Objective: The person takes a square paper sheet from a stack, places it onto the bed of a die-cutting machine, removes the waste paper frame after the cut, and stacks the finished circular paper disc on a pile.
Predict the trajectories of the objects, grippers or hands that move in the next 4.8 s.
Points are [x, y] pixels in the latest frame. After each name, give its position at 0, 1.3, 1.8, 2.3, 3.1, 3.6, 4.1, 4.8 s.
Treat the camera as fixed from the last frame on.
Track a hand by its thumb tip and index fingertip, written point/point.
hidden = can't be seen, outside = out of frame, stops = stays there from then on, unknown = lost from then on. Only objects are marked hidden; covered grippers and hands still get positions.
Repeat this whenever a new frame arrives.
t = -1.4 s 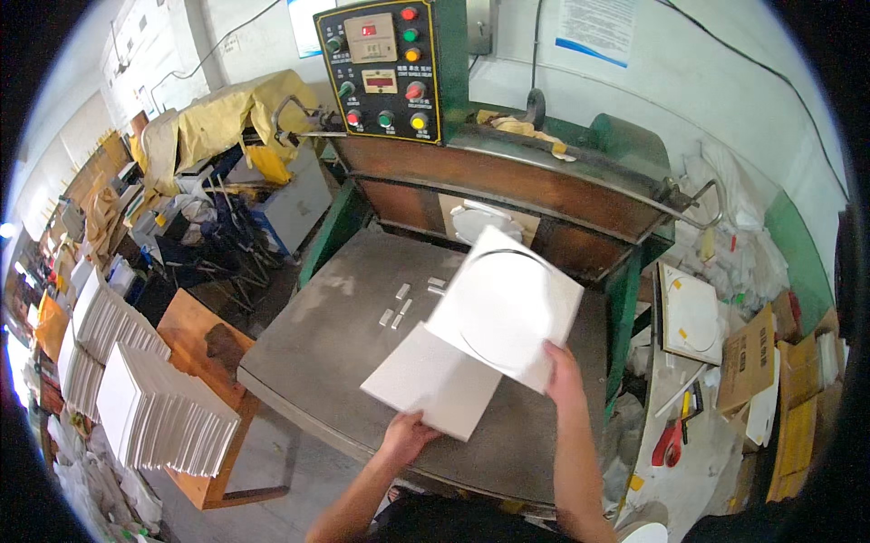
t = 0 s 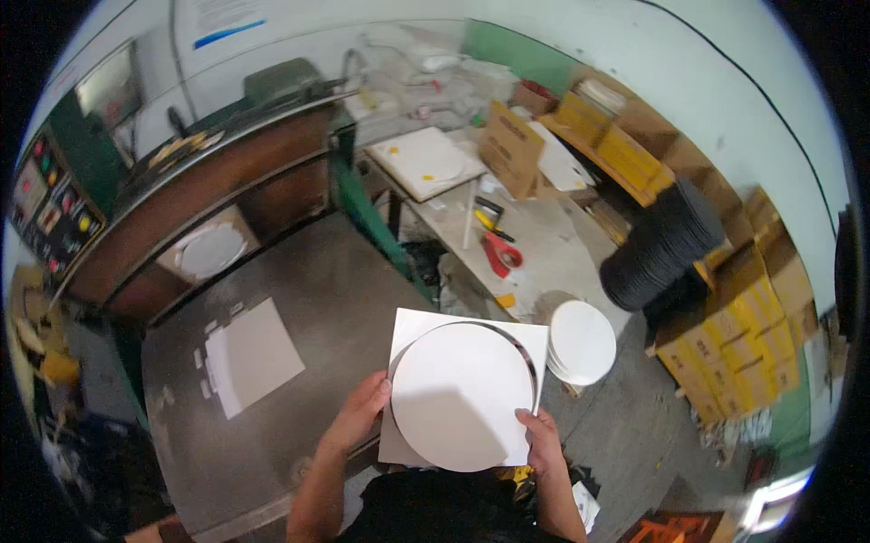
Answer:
white paper sheet (disc blank): [462, 395] [589, 342] [576, 336] stops
white paper sheet (disc blank): [254, 357] hidden hidden hidden hidden [253, 350] [275, 272] [427, 343]
white paper sheet (disc blank): hidden hidden hidden hidden hidden outside [260, 384] [250, 357]
white paper frame with round hole: [411, 323] [616, 501] hidden hidden hidden hidden hidden hidden
left hand: [386, 381]/[393, 376] [558, 347]/[548, 343] [402, 434]/[395, 429] unknown
right hand: [521, 415]/[515, 406] [586, 505]/[592, 509] [521, 438]/[516, 441] [444, 428]/[447, 429] [302, 467]/[297, 463] [284, 328]/[287, 327] [326, 267]/[319, 264] [485, 359]/[481, 342]

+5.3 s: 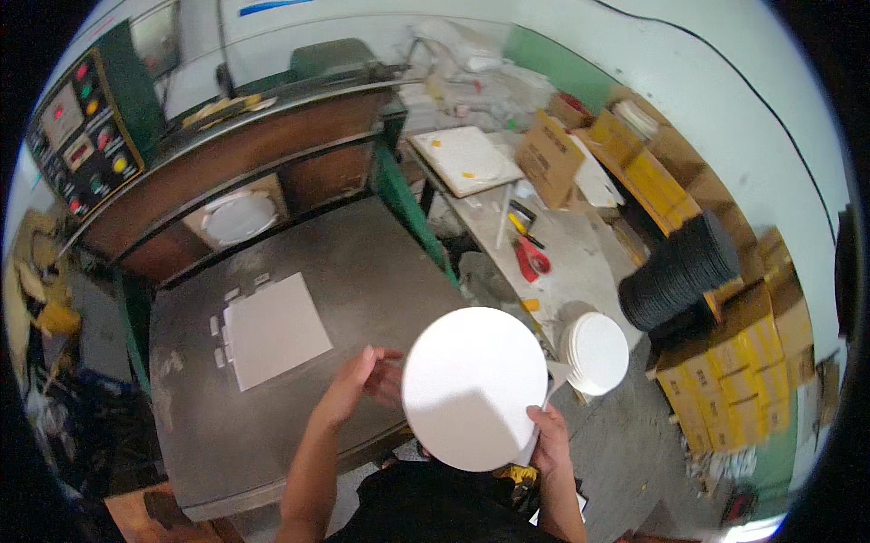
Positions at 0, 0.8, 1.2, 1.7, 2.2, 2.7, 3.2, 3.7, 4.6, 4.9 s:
white paper sheet (disc blank): [474, 388] [615, 342] [610, 345] [593, 342] stops
white paper sheet (disc blank): [276, 330] [276, 330] [276, 330] [276, 330] [276, 330] [276, 330] [276, 330] [276, 330] [290, 281] [432, 318]
white paper sheet (disc blank): hidden hidden hidden hidden hidden hidden hidden hidden [291, 382] [272, 332]
white paper frame with round hole: [551, 380] [650, 502] [581, 508] hidden hidden hidden hidden hidden hidden hidden
left hand: [378, 351]/[398, 357] [567, 346]/[562, 339] [562, 348]/[554, 344] [315, 482]/[310, 477] unknown
right hand: [531, 410]/[525, 399] [637, 502]/[636, 506] [545, 500]/[534, 502] [529, 398]/[528, 401] [428, 427]/[428, 424] [423, 440]/[429, 437] [420, 450]/[425, 446] [372, 470]/[370, 471] [349, 278]/[342, 272] [493, 323]/[485, 315]

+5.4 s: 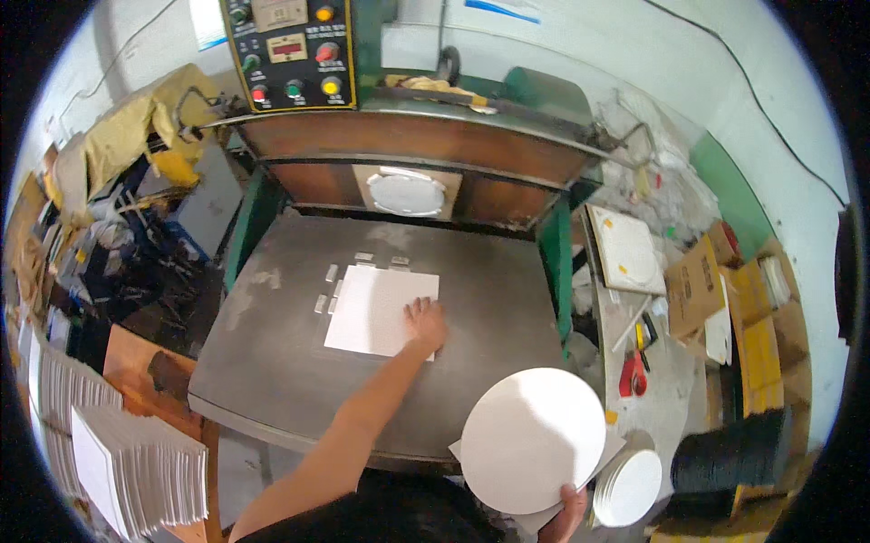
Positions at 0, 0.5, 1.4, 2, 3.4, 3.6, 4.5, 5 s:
white paper sheet (disc blank): [533, 440] [553, 485] [634, 486] hidden [634, 481] stops
white paper sheet (disc blank): [383, 311] [380, 302] [380, 302] [380, 302] [380, 302] [380, 302] [523, 349] [526, 410]
white paper sheet (disc blank): [94, 468] [94, 468] [94, 468] [94, 468] [232, 469] [322, 470] [386, 312] [380, 311]
white paper frame with round hole: [544, 505] [569, 517] outside hidden hidden hidden hidden hidden
left hand: [439, 320]/[432, 298] [512, 458]/[520, 445] [612, 481]/[609, 474] [215, 468]/[209, 460] [207, 518]/[204, 500] [288, 505]/[286, 488] [379, 352]/[381, 346] [434, 322]/[425, 300]
right hand: [567, 484]/[566, 472] [562, 527]/[559, 522] outside [522, 491]/[518, 490] [440, 352]/[433, 343] [440, 312]/[448, 313] [564, 380]/[559, 368] [561, 458]/[564, 440]

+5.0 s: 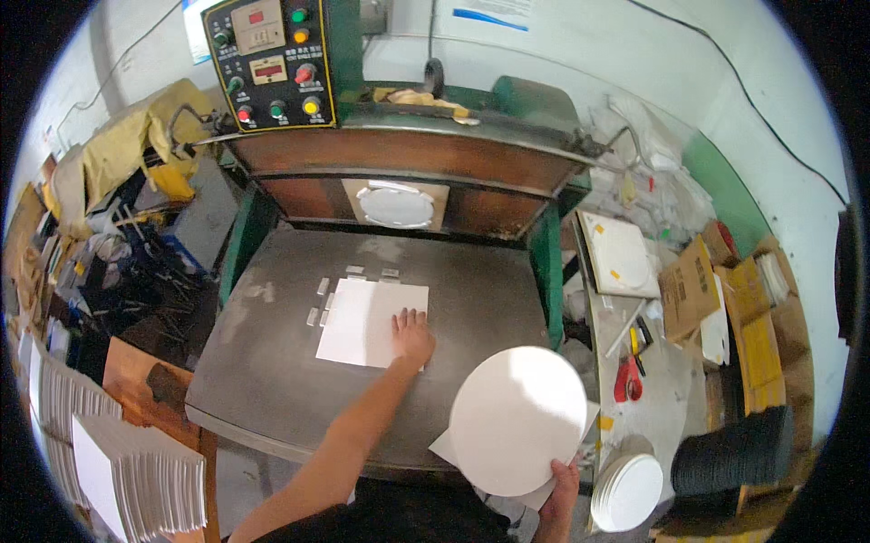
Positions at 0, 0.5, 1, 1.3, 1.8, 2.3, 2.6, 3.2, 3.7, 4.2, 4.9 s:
white paper sheet (disc blank): [518, 419] [554, 473] [649, 492] [637, 497] [635, 487] stops
white paper sheet (disc blank): [374, 323] [378, 323] [378, 323] [378, 323] [378, 323] [378, 323] [378, 323] [378, 323] [378, 323] [378, 323] [430, 304]
white paper sheet (disc blank): [92, 471] [92, 471] [92, 471] [92, 471] [92, 471] [92, 471] [92, 471] [98, 481] [111, 502] [157, 509] [366, 368]
white paper frame with round hole: [530, 489] [566, 513] outside outside hidden hidden hidden hidden hidden hidden hidden
left hand: [428, 334]/[419, 313] [504, 447]/[512, 426] [609, 470]/[615, 452] [610, 477]/[613, 462] [588, 481]/[588, 464] [164, 505]/[156, 498] [133, 541]/[126, 539] [133, 539]/[121, 532] unknown
right hand: [554, 466]/[557, 448] [554, 518]/[552, 509] outside outside outside [495, 486]/[494, 489] [438, 470]/[440, 471] [430, 478]/[433, 479] [430, 484]/[434, 484] [425, 367]/[426, 366] [483, 328]/[475, 321]

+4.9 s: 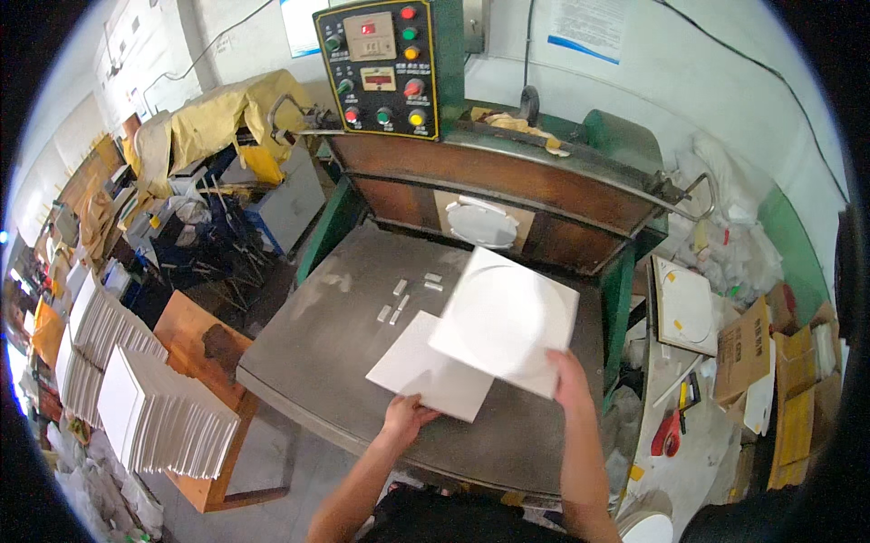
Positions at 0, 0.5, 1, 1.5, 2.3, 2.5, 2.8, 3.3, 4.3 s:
white paper sheet (disc blank): [506, 320] [552, 472] [550, 492] [581, 527] outside outside outside [643, 542] [643, 542]
white paper sheet (disc blank): [430, 368] [455, 330] [453, 329] [457, 319] stops
left hand: [418, 394]/[424, 388] [462, 364]/[450, 349] [505, 356]/[501, 337] [544, 486]/[549, 483] outside outside [625, 537]/[623, 529] [541, 494]/[539, 484] [124, 477]/[131, 470]
right hand: [549, 355]/[543, 346] [570, 514]/[577, 501] outside/[560, 539] outside outside unknown

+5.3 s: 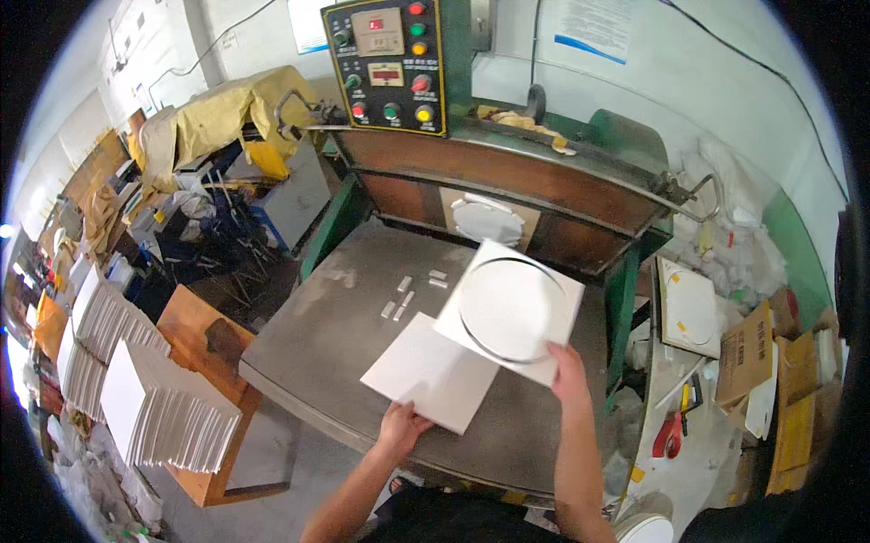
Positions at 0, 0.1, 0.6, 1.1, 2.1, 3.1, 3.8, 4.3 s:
white paper sheet (disc blank): [513, 311] [559, 329] [576, 455] [571, 497] outside hidden hidden outside
white square paper sheet: [430, 372] [444, 343] [452, 326] [464, 325] [464, 325] hidden hidden hidden
white square paper sheet: [121, 396] [121, 396] [121, 396] [121, 396] [121, 396] [121, 396] [121, 418] [127, 424]
left hand: [414, 401]/[420, 391] [433, 375]/[439, 367] [487, 358]/[476, 334] [534, 376]/[532, 366] [621, 534]/[620, 529] [150, 465]/[146, 460] [133, 472]/[138, 467] [129, 469]/[136, 460]
right hand: [556, 348]/[550, 339] [590, 376]/[584, 367] [599, 501]/[604, 487] outside/[580, 542] outside [496, 511]/[493, 505] [413, 504]/[423, 493] [417, 487]/[421, 477]

